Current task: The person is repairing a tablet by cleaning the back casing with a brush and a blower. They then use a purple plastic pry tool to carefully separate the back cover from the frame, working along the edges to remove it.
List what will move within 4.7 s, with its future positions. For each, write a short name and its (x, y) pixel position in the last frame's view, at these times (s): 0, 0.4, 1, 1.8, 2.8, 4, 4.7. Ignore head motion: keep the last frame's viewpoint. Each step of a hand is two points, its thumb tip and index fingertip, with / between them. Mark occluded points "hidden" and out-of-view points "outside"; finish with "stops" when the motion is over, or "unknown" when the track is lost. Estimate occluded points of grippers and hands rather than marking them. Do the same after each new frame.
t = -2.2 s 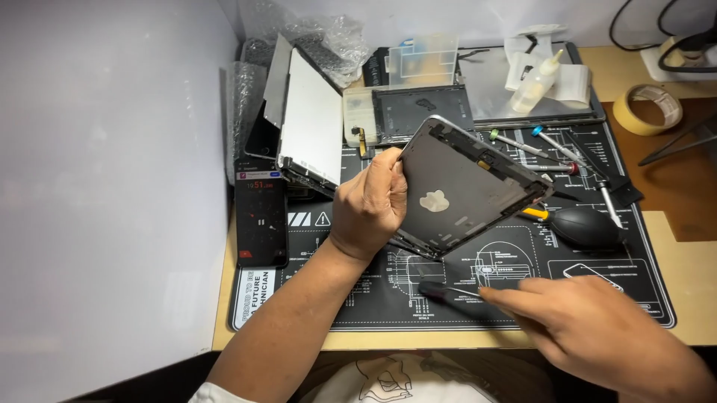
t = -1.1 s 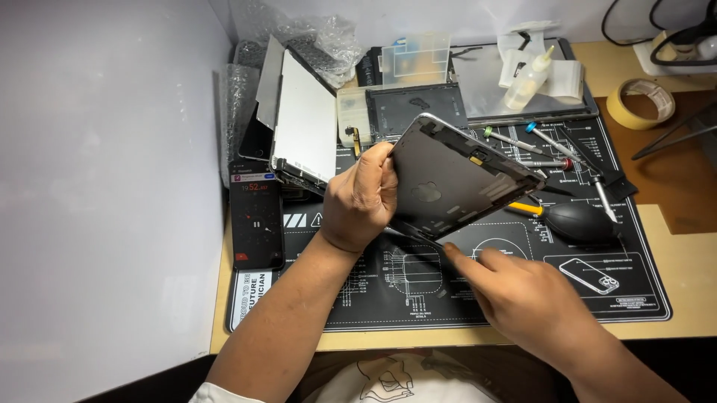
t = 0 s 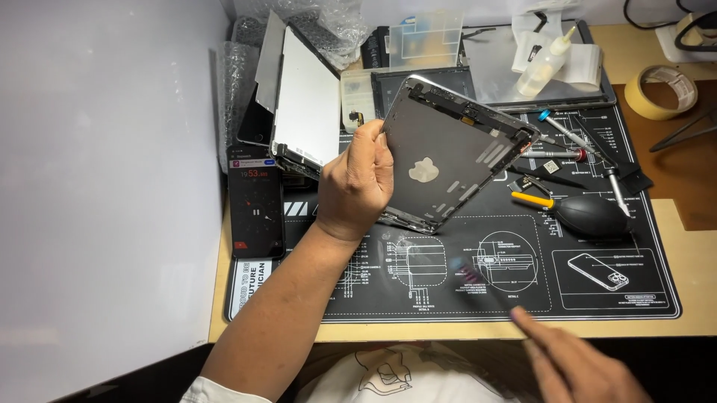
gray tablet back casing: (446, 154) (447, 157) (440, 181) (448, 180) (424, 158) stops
black and purple toothbrush: (510, 307) (489, 290) (451, 251) (461, 286) (461, 226) (465, 175) (441, 189)
left hand: (378, 142)/(381, 127) (376, 143)/(381, 128) (385, 158)/(383, 140) (382, 154)/(388, 139) (395, 147)/(396, 129) (384, 146)/(399, 129) (352, 148)/(367, 132)
right hand: (533, 349)/(516, 309) (504, 333)/(494, 288) (472, 285)/(448, 237) (495, 328)/(463, 282) (498, 255)/(469, 223) (504, 207)/(480, 175) (480, 221)/(448, 188)

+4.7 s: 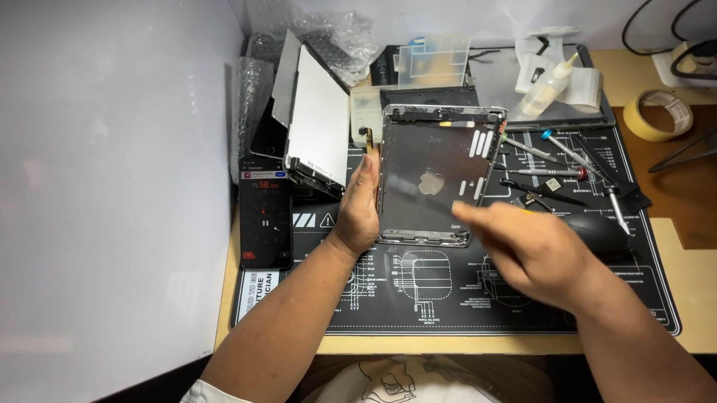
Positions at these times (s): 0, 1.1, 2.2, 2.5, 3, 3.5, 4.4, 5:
gray tablet back casing: (437, 175) (445, 181) (401, 139) (408, 146) (414, 154) (418, 176) (425, 187) (422, 188)
black and purple toothbrush: (450, 207) (438, 260) (480, 254) (481, 274) (482, 318) (483, 363) (507, 291) (514, 260)
black air blower with orange nozzle: (594, 232) (594, 232) (594, 232) (594, 232) (594, 232) (594, 232) (594, 232) (582, 322)
left hand: (363, 165)/(377, 149) (400, 165)/(416, 140) (350, 175)/(334, 140) (361, 167)/(360, 134) (370, 157)/(376, 127) (382, 159)/(388, 137) (391, 160)/(387, 176) (389, 160)/(398, 166)
right hand: (488, 238)/(458, 206) (471, 284)/(438, 259) (478, 301)/(461, 268) (442, 362)/(416, 346) (501, 323)/(476, 304) (533, 345)/(507, 316) (537, 292)/(502, 284) (522, 329)/(528, 251)

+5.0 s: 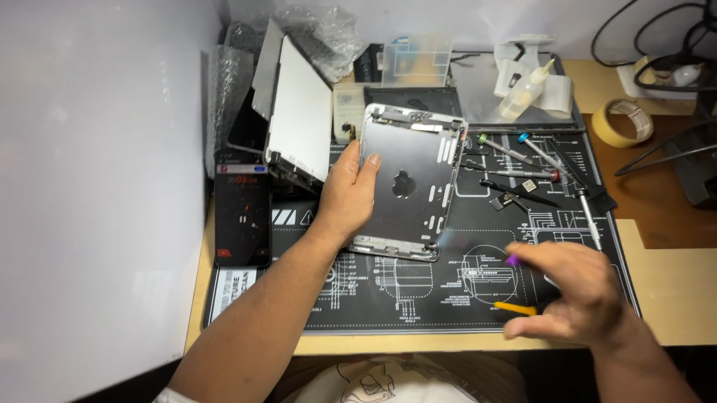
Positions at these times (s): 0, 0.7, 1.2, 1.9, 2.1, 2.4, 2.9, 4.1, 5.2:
gray tablet back casing: (407, 182) (404, 183) (405, 182) (411, 203) (415, 192) (400, 172) (404, 173) (409, 170) (403, 165)
black and purple toothbrush: (497, 253) (497, 193) (529, 188) (507, 276) stops
black air blower with orange nozzle: (560, 313) (552, 202) (549, 221) (549, 221) (568, 221) (595, 239) (573, 235) (536, 218) (591, 232)
left hand: (375, 153)/(383, 160) (370, 155)/(383, 153) (366, 163)/(381, 156) (378, 166)/(382, 140) (375, 151)/(393, 150) (373, 157)/(373, 139) (386, 165)/(380, 126) (390, 167)/(388, 131) (396, 179)/(377, 210)
right hand: (503, 322)/(509, 246) (508, 217)/(543, 199) (547, 211)/(545, 195) (549, 257)/(546, 206) (553, 247)/(558, 198) (556, 259)/(609, 221) (530, 250)/(581, 209) (510, 223)/(523, 187) (597, 219)/(628, 218)

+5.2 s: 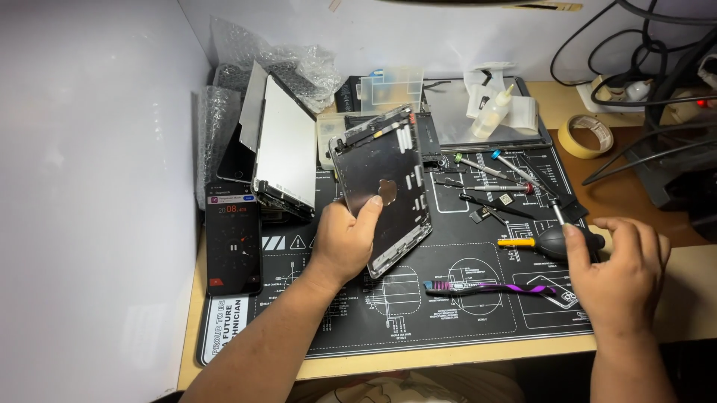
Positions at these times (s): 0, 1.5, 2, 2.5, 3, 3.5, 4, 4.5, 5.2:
gray tablet back casing: (383, 189) (401, 190) (408, 193) (408, 194) (397, 194) (397, 197) (395, 198) stops
black air blower with orange nozzle: (562, 243) (568, 259) stops
left hand: (377, 202)/(362, 232) (393, 217)/(401, 231) (396, 226)/(401, 243) (398, 227)/(394, 253) (391, 220)/(366, 254) (388, 225)/(386, 259) (390, 221)/(383, 256) (388, 219)/(384, 249) (385, 216)/(384, 247)
right hand: (569, 230)/(596, 228) (432, 236)/(435, 239) (440, 231)/(440, 233) (484, 302)/(492, 315) (470, 341)/(435, 331) (442, 230)/(438, 227) (435, 231)/(435, 230) stops

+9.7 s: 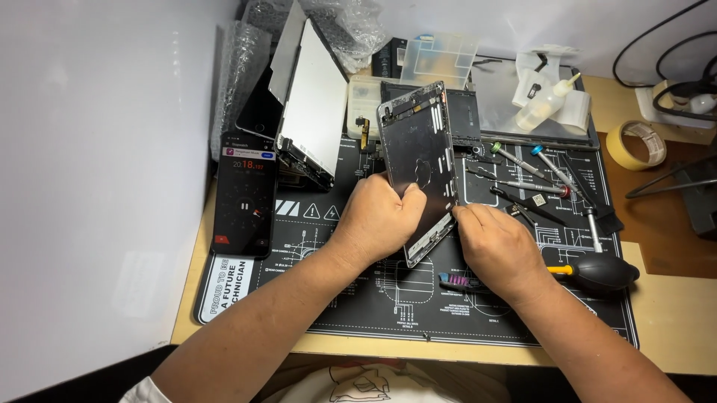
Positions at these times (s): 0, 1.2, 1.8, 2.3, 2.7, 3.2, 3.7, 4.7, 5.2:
gray tablet back casing: (419, 170) (429, 171) (425, 172) (432, 170) (433, 173) (435, 174) (433, 174) (449, 174) (449, 173)
left hand: (409, 190)/(403, 218) (420, 195)/(408, 226) (418, 199)/(406, 230) (421, 199)/(410, 233) (421, 201)/(409, 236) (424, 203)/(412, 235) (425, 204)/(413, 238) (427, 210)/(421, 238) (426, 211)/(419, 237)

